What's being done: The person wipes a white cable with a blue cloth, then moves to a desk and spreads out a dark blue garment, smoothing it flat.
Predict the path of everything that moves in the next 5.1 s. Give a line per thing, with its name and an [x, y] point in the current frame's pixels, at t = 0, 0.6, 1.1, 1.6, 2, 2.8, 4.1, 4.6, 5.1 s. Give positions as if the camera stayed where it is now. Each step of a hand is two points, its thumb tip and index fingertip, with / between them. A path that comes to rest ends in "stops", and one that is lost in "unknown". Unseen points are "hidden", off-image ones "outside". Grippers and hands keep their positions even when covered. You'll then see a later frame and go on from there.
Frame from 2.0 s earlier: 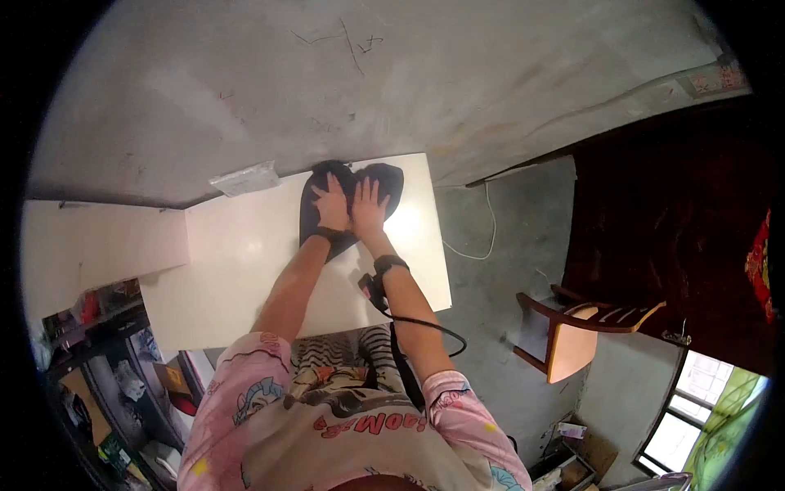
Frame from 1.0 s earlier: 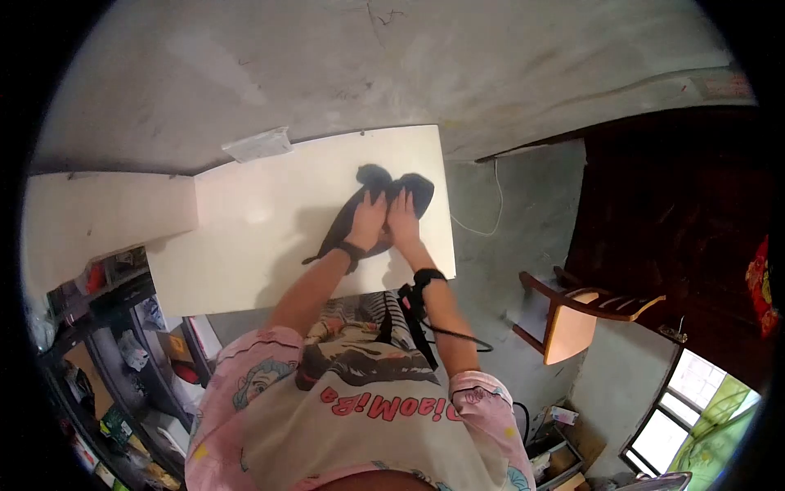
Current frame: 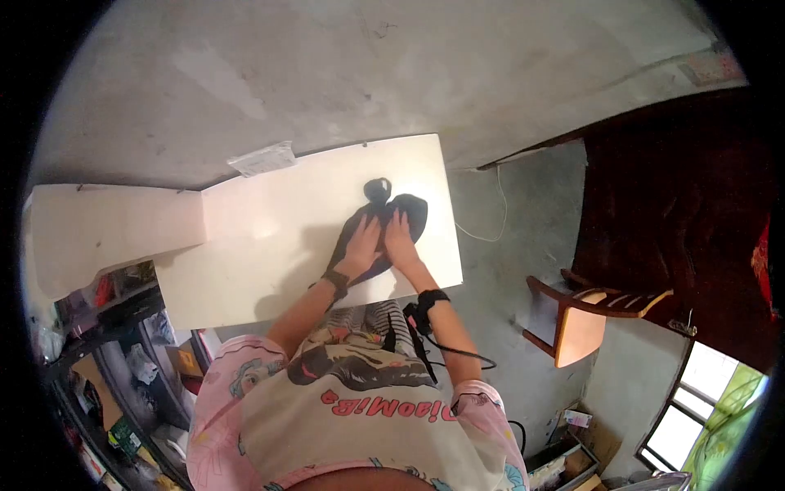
dark blue cloth: [378, 231] [366, 189] [380, 236] [376, 187] [380, 192] [377, 189] [381, 190] [378, 217] [374, 216]
left hand: [378, 250]/[379, 222] [365, 205]/[357, 182] [373, 258]/[370, 233] [380, 201]/[369, 175] [384, 209]/[376, 184] [381, 201]/[376, 178] [375, 209]/[374, 180] [357, 243]/[362, 220] [360, 243]/[361, 221]
right hand: [386, 238]/[389, 218] [371, 194]/[364, 151] [385, 234]/[385, 203] [378, 168]/[373, 142] [381, 175]/[378, 148] [378, 164]/[378, 150] [382, 170]/[379, 145] [382, 145]/[385, 143] [373, 145]/[372, 143]

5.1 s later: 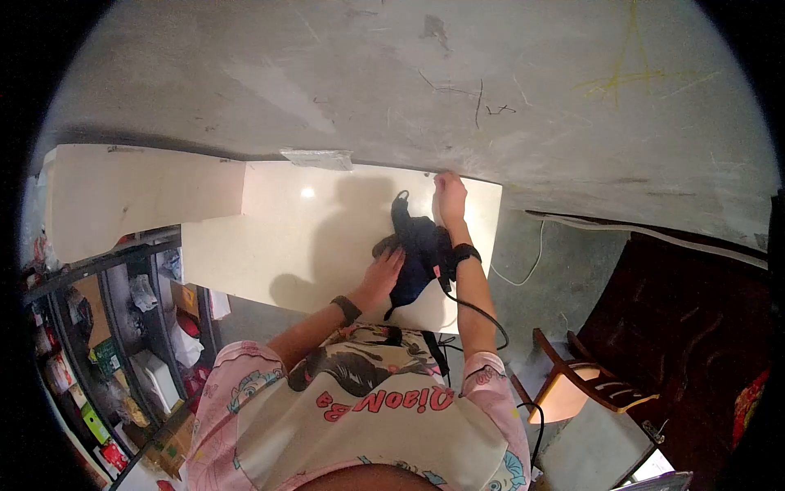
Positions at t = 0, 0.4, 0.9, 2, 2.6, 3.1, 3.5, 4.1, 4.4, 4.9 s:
dark blue cloth: [416, 249] [416, 251] [412, 251] [410, 254] [416, 251] [412, 255] [431, 235] [429, 244] [417, 271] [401, 279]
left hand: [394, 270]/[402, 250] [395, 273]/[402, 248] [394, 274]/[401, 248] [396, 274]/[402, 250] [395, 274]/[405, 250] [397, 271]/[407, 250] [425, 240]/[425, 221] [409, 252]/[411, 244] [396, 281]/[391, 274] [310, 152]/[310, 142]
right hand: [439, 178]/[438, 175] [442, 178]/[438, 177] [437, 174]/[443, 176] [437, 175]/[442, 177] [442, 196]/[447, 200] [435, 230]/[439, 224] [449, 183]/[452, 182] [422, 223]/[429, 203] [406, 261]/[414, 236] [419, 275]/[425, 257]

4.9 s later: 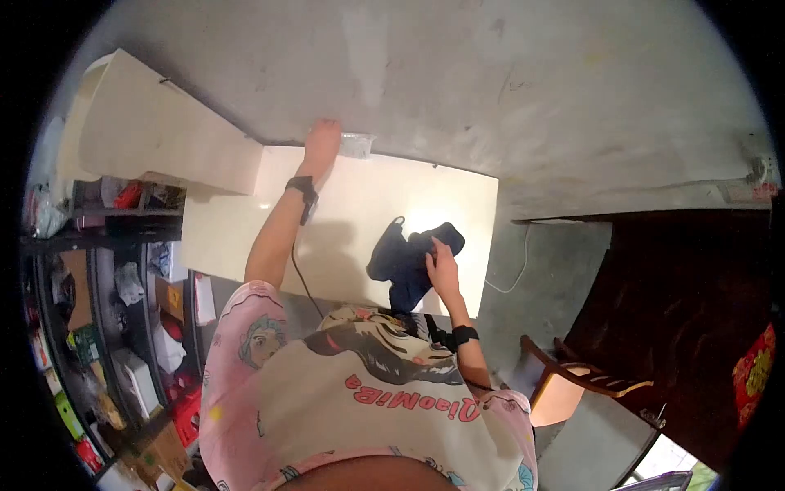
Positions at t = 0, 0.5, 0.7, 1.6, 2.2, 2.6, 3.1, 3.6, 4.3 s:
dark blue cloth: [411, 258] [409, 257] [409, 257] [409, 257] [409, 257] [409, 257] [395, 240] [405, 226] [424, 283]
small clear plastic bag with label: [342, 144] [370, 195] [379, 206] [342, 190] [312, 147] stops
left hand: [336, 133]/[336, 125] [361, 198]/[365, 186] [364, 209]/[374, 193] [329, 164]/[333, 165] [315, 139]/[321, 131] [322, 208]/[329, 201] [347, 238]/[353, 217] [328, 244]/[336, 219] [333, 248]/[336, 222]
right hand: [429, 251]/[435, 235] [388, 216]/[395, 211] [380, 194]/[387, 194] [404, 181]/[405, 186] [452, 123]/[459, 123] [435, 199]/[451, 189] [369, 238]/[367, 212] [413, 199]/[421, 180] [438, 285]/[452, 274]

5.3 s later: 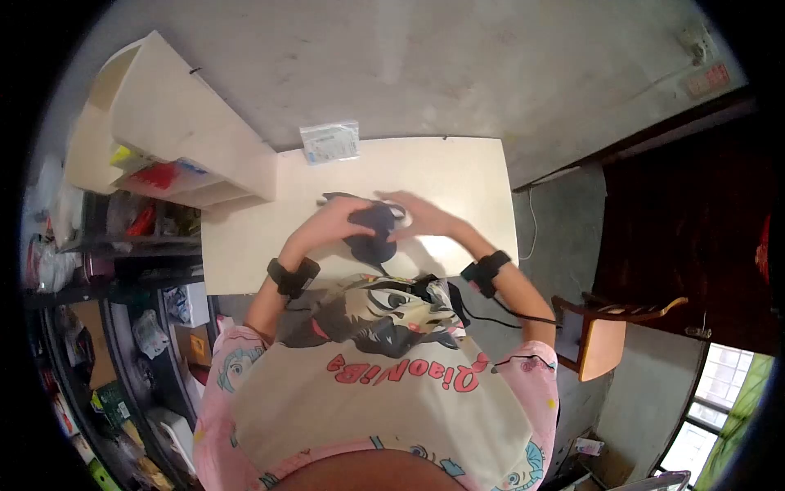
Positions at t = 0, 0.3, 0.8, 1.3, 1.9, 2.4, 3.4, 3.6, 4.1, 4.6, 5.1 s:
dark blue cloth: [370, 225] [348, 233] [331, 248] [332, 247] [378, 212] [354, 209] [376, 223] [376, 221] [379, 212] [377, 208] [381, 224]
left hand: [373, 229]/[374, 207] [347, 217]/[340, 216] [330, 235]/[331, 219] [330, 234]/[324, 220] [342, 227]/[333, 219] [279, 201]/[280, 194] [324, 182]/[319, 172] [348, 235]/[342, 205] [363, 241]/[339, 193] [363, 243]/[339, 193] [362, 266]/[345, 216]
right hand: [390, 236]/[377, 190] [359, 228]/[356, 217] [354, 227]/[338, 212] [356, 202]/[348, 196] [397, 151]/[398, 149] [452, 159]/[453, 154] [456, 164]/[458, 158] [421, 205]/[424, 192] [412, 212]/[419, 172] [410, 211]/[419, 173] [417, 242]/[426, 206]

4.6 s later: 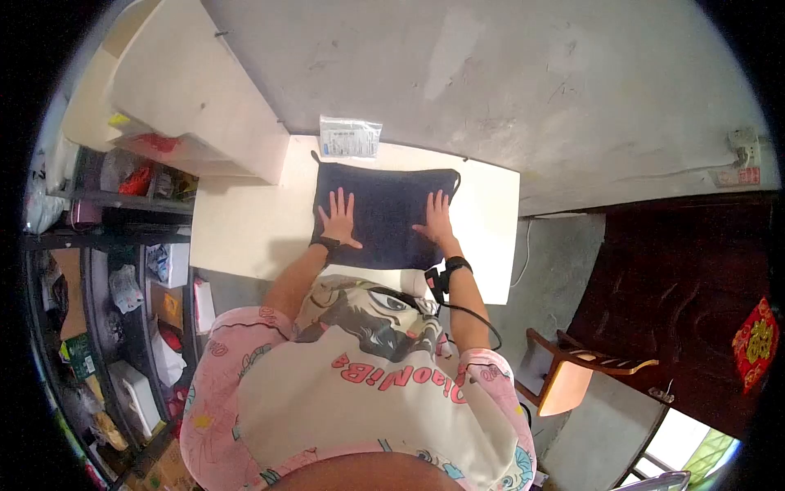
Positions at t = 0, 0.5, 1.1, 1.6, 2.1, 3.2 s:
dark blue cloth: [383, 216] [383, 234] [379, 252] stops
left hand: [360, 247]/[347, 191] [355, 270]/[347, 217] [354, 295]/[347, 246] unknown
right hand: [414, 225]/[432, 189] [414, 258]/[432, 225] [413, 273]/[427, 241] stops

